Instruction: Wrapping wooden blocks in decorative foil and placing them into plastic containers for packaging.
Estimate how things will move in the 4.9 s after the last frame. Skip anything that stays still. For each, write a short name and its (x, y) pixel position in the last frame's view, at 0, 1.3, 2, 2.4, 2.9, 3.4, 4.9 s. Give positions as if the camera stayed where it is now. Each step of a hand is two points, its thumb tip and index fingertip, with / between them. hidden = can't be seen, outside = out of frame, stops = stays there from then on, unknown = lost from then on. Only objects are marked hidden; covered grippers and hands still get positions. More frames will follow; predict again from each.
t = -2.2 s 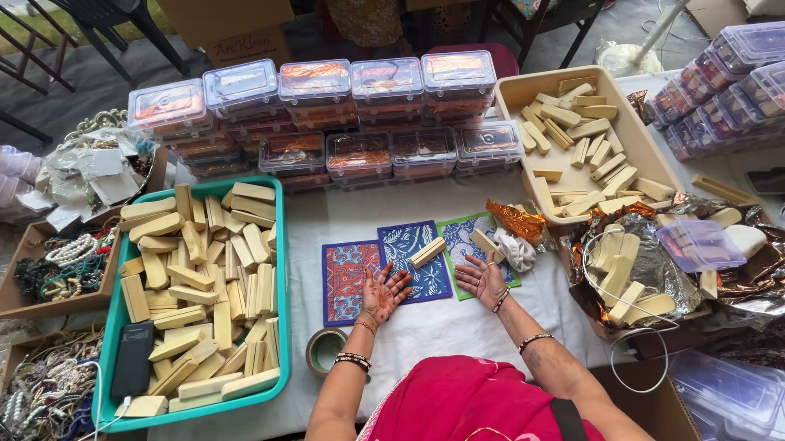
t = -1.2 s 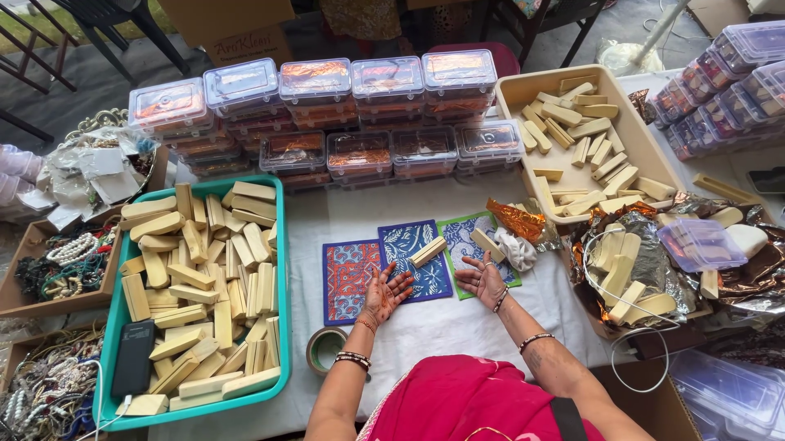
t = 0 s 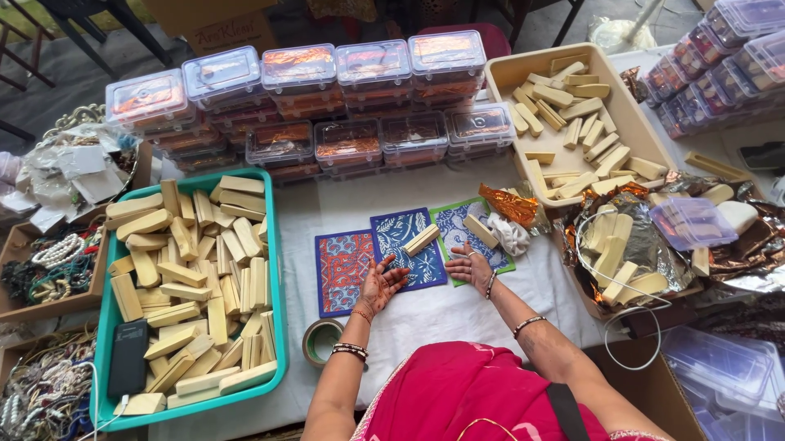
grooved pale wooden block: (421, 240) (431, 241) (432, 238) (430, 250) (435, 275) (439, 266) (446, 262)
pale wooden block: (481, 230) (473, 237) (443, 241) (437, 252) (437, 278) (439, 271) (445, 268)
left hand: (370, 257)/(395, 255) (423, 258)/(421, 238) (436, 258)/(432, 244) (438, 263)/(428, 253) (434, 284)/(436, 264) (436, 278)/(434, 254) (435, 276)/(431, 253)
right hand: (468, 239)/(452, 250) (477, 254)/(481, 233) (446, 254)/(448, 240) (444, 268)/(443, 254) (444, 288)/(440, 262) (449, 274)/(442, 254) (728, 261)/(718, 256)

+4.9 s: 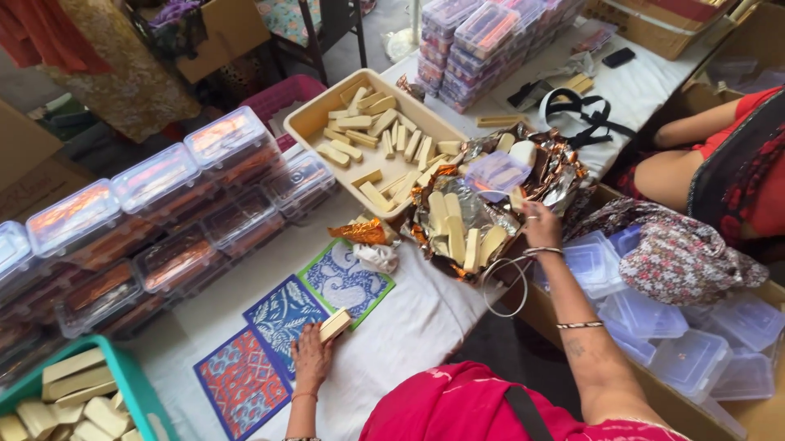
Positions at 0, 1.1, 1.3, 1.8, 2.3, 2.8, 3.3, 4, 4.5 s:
grooved pale wooden block: (332, 322) (343, 309) (345, 309) (343, 308) (341, 312) (340, 312) (339, 312) (297, 320) (297, 295)
pale wooden block: (336, 327) (348, 314) (349, 313) (348, 312) (346, 316) (345, 316) (343, 317) (303, 320) (303, 296)
copper and silver foil sheet: (476, 220) (476, 220) (476, 220) (485, 204) (489, 201) (497, 203) (496, 182) (333, 259) (344, 316)
left hand: (331, 339)/(317, 320) (347, 324)/(327, 310) (347, 324)/(328, 310) (347, 323)/(327, 309) (344, 327)/(324, 314) (343, 328)/(324, 314) (341, 329)/(323, 315) (308, 333)/(293, 326) (308, 312)/(294, 297)
right hand: (528, 205)/(523, 204) (508, 213)/(519, 196) (511, 205)/(511, 199) (514, 195)/(512, 190) (529, 179)/(530, 176) (532, 170)/(531, 168) (538, 149)/(536, 146) (389, 245)/(384, 243) (389, 303)/(384, 301)

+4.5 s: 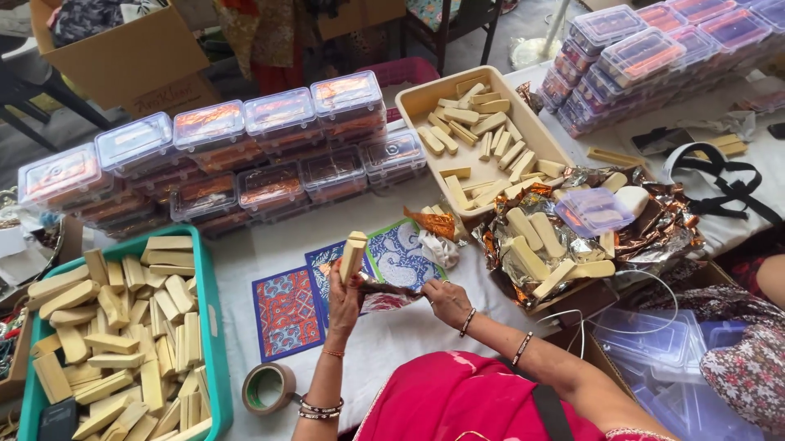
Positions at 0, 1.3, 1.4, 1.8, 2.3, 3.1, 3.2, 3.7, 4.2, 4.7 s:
grooved pale wooden block: (351, 256) (390, 310) (389, 310) (417, 284) (434, 271) (383, 284) (376, 287) (388, 283) (393, 277) (370, 281)
pale wooden block: (356, 258) (392, 313) (390, 313) (417, 289) (439, 269) (382, 288) (376, 291) (388, 286) (392, 281) (370, 285)
copper and silver foil sheet: (383, 292) (359, 290) (359, 291) (368, 292) (371, 262) (353, 287) (358, 286) (356, 296) (354, 289) (356, 280)
left hand: (356, 274)/(347, 257) (391, 323)/(384, 300) (393, 324)/(382, 298) (390, 323)/(386, 312) (369, 267)/(371, 258) (360, 309)/(357, 309) (368, 310)/(365, 309) (352, 338)/(323, 334) (379, 323)/(373, 294) (396, 306)/(387, 284)
right hand: (429, 295)/(426, 291) (403, 313)/(390, 296) (400, 316)/(391, 296) (421, 296)/(424, 278) (436, 279)/(440, 270) (389, 299)/(389, 275) (385, 302)/(382, 278) (395, 296)/(399, 274) (399, 291)/(401, 270) (377, 295)/(377, 272)

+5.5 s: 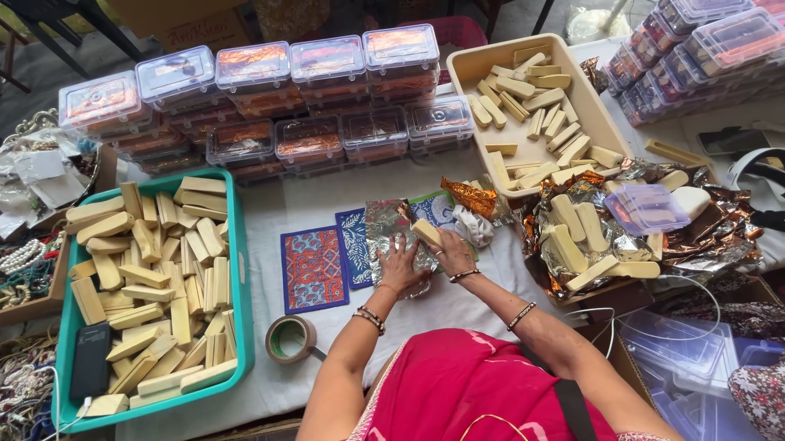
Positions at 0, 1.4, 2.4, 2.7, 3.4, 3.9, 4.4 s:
grooved pale wooden block: (428, 232) (407, 250) (410, 248) (400, 253) (397, 257) hidden hidden
pale wooden block: (426, 235) (407, 255) (410, 253) (400, 257) (397, 261) hidden hidden
copper and silver foil sheet: (397, 243) (397, 226) (398, 228) (390, 231) stops
left hand: (431, 273)/(418, 237) (387, 250)/(380, 230) (400, 276)/(403, 262) (391, 276)/(387, 248) (394, 273)/(392, 263) (389, 249)/(385, 246) (389, 253)/(395, 241)
right hand: (431, 246)/(437, 225) (416, 263)/(415, 242) (417, 261)/(417, 238) (413, 264)/(406, 243) (405, 268)/(397, 249) (412, 259)/(404, 246) (410, 249)/(410, 244)

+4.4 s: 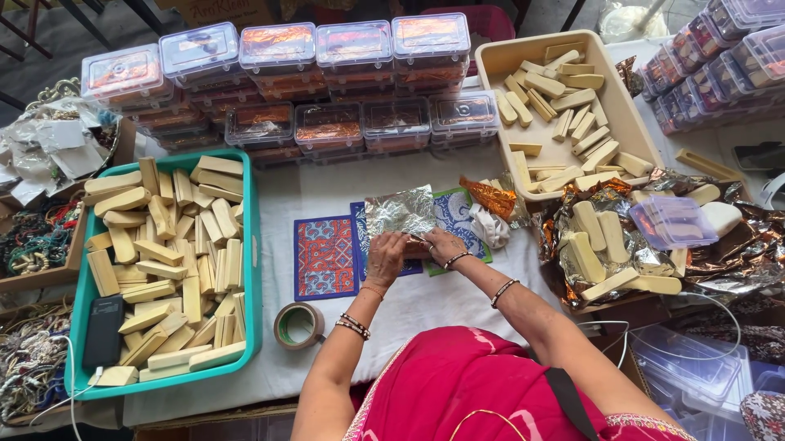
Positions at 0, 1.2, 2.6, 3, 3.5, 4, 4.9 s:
copper and silver foil sheet: (401, 219) (395, 226) (402, 231) (402, 231) (404, 231) (409, 239) (412, 240)
left hand: (401, 247)/(408, 234) (407, 266)/(405, 243) (409, 256)/(405, 245) (406, 245)/(406, 235) (405, 259)/(405, 238) (404, 257)/(405, 242) (407, 252)/(408, 239)
right hand: (422, 243)/(422, 238) (426, 260)/(414, 241) (423, 254)/(416, 242) (422, 242)/(419, 235) (425, 257)/(421, 235) (428, 254)/(425, 241) (423, 248)/(421, 237)

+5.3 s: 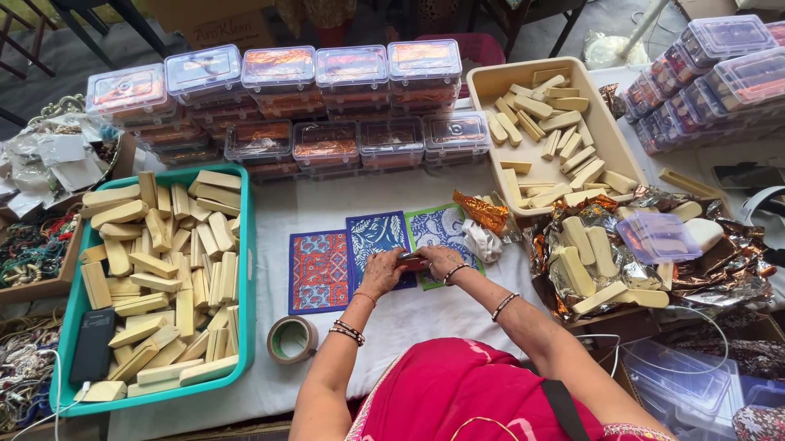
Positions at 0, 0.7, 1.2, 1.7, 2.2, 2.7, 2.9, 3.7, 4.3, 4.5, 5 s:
copper and silver foil sheet: (411, 261) (412, 260) (418, 239) (418, 242) (418, 244) (424, 241) (421, 241) (413, 244) (425, 264) (428, 265) (439, 277)
left hand: (406, 267)/(405, 252) (400, 268)/(409, 251) (403, 254)/(386, 237) (416, 249)/(420, 242) (423, 250)/(418, 245) (428, 252)/(417, 244) (424, 252)/(417, 244) (412, 242)/(412, 235) (407, 240)/(404, 235) (406, 240)/(419, 245) (426, 258)/(422, 250)
right hand: (422, 262)/(415, 252) (425, 272)/(418, 248) (430, 253)/(423, 253) (433, 254)/(427, 244) (431, 254)/(429, 241) (430, 251)/(439, 237) (441, 249)/(439, 240) (436, 266)/(433, 242) (439, 274)/(428, 258) (443, 272)/(429, 258) (447, 274)/(436, 267)

